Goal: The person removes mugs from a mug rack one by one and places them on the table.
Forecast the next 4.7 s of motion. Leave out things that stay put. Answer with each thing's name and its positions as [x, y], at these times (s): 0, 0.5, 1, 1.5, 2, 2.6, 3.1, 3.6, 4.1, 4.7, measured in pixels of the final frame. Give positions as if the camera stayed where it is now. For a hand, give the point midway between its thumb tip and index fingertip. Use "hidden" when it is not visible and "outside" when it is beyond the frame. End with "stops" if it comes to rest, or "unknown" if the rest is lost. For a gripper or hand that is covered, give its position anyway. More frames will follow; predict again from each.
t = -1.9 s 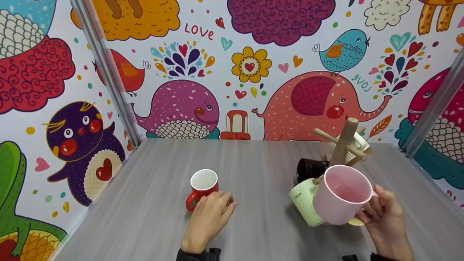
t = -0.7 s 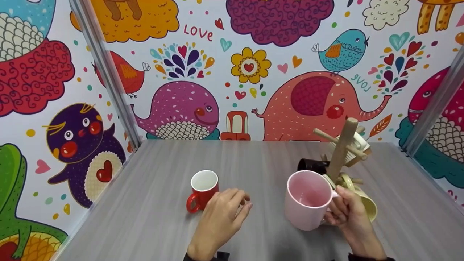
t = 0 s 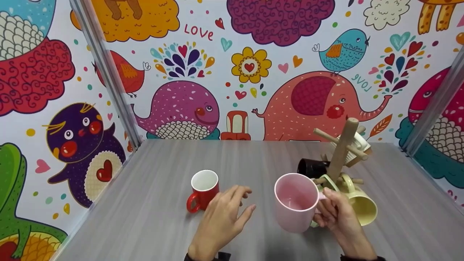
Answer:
pink mug: [296, 202] [294, 203] [290, 203] [288, 204] [284, 206] [280, 209] [279, 212] [280, 212] [277, 217] [277, 218]
left hand: [254, 205] [265, 208] [271, 212] [271, 211] [271, 211] [276, 213] [281, 215] [283, 214] [281, 218] [281, 218]
right hand: [331, 205] [330, 206] [325, 206] [323, 207] [319, 209] [316, 213] [315, 215] [316, 215] [312, 216] [308, 215]

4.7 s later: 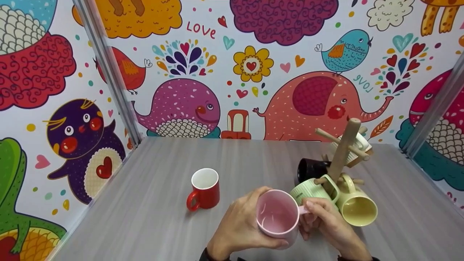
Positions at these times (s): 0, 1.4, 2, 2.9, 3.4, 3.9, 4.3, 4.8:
pink mug: [278, 217] [266, 209] [260, 202] [251, 197] [247, 197] [244, 197] stops
left hand: [281, 217] [268, 213] [262, 207] [252, 199] [248, 198] [245, 198] stops

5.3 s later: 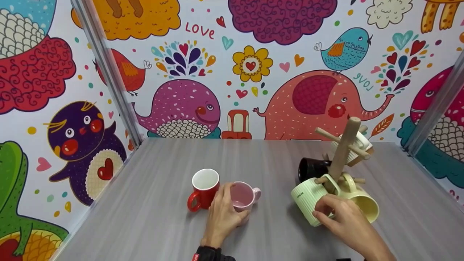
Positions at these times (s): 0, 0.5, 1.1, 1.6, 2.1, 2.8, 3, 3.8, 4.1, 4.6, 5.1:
pink mug: [241, 199] [238, 198] [237, 198] [236, 195] [232, 193] stops
left hand: [242, 200] [239, 200] [238, 199] [235, 198] [232, 197] [238, 195] [246, 206] [250, 219] stops
right hand: [313, 217] [313, 217] [313, 218] [314, 218] [314, 218] [314, 217] [314, 217] [315, 217] [329, 207] [364, 177] [376, 148]

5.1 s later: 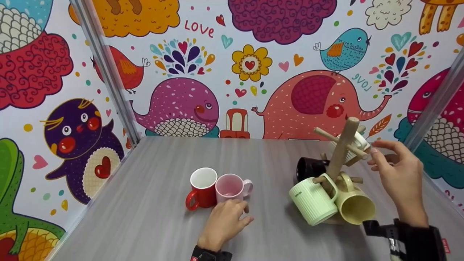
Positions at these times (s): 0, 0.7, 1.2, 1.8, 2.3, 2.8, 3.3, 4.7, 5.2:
white ribbed mug: [353, 146] [350, 147] [348, 146] [344, 145] [343, 142] [342, 139] [344, 136] [349, 133] [366, 139]
right hand: [374, 148] [357, 141] [354, 143] [354, 143] [351, 144] [355, 140] [360, 136] [369, 135] [378, 139]

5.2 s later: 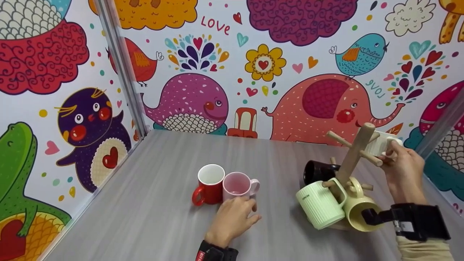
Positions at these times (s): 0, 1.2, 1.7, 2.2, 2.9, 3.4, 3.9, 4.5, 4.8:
white ribbed mug: [380, 146] [396, 154] [397, 159] [393, 168] [388, 178] [382, 184] [369, 187] [368, 188] [362, 189]
right hand: [392, 146] [419, 164] [418, 168] [416, 180] [412, 189] [409, 203] [399, 201] [393, 197] [388, 196]

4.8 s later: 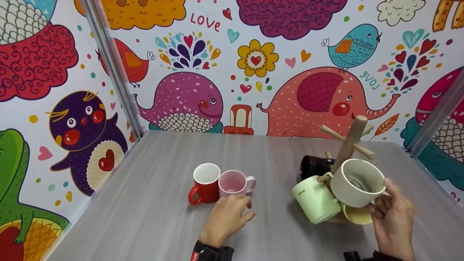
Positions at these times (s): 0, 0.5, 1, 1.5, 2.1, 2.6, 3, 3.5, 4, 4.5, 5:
white ribbed mug: [357, 183] [341, 186] [335, 186] [328, 186] [319, 189] [313, 191] [306, 196] [302, 198] [297, 202] [294, 204] [292, 205]
left hand: [252, 214] [253, 212] [255, 211] [257, 210] [259, 208] [263, 206] [266, 207] [271, 209] [276, 211] [276, 210] [279, 209]
right hand: [382, 189] [365, 188] [362, 193] [359, 194] [350, 195] [344, 198] [335, 200] [329, 201] [323, 203] [321, 205] [318, 206]

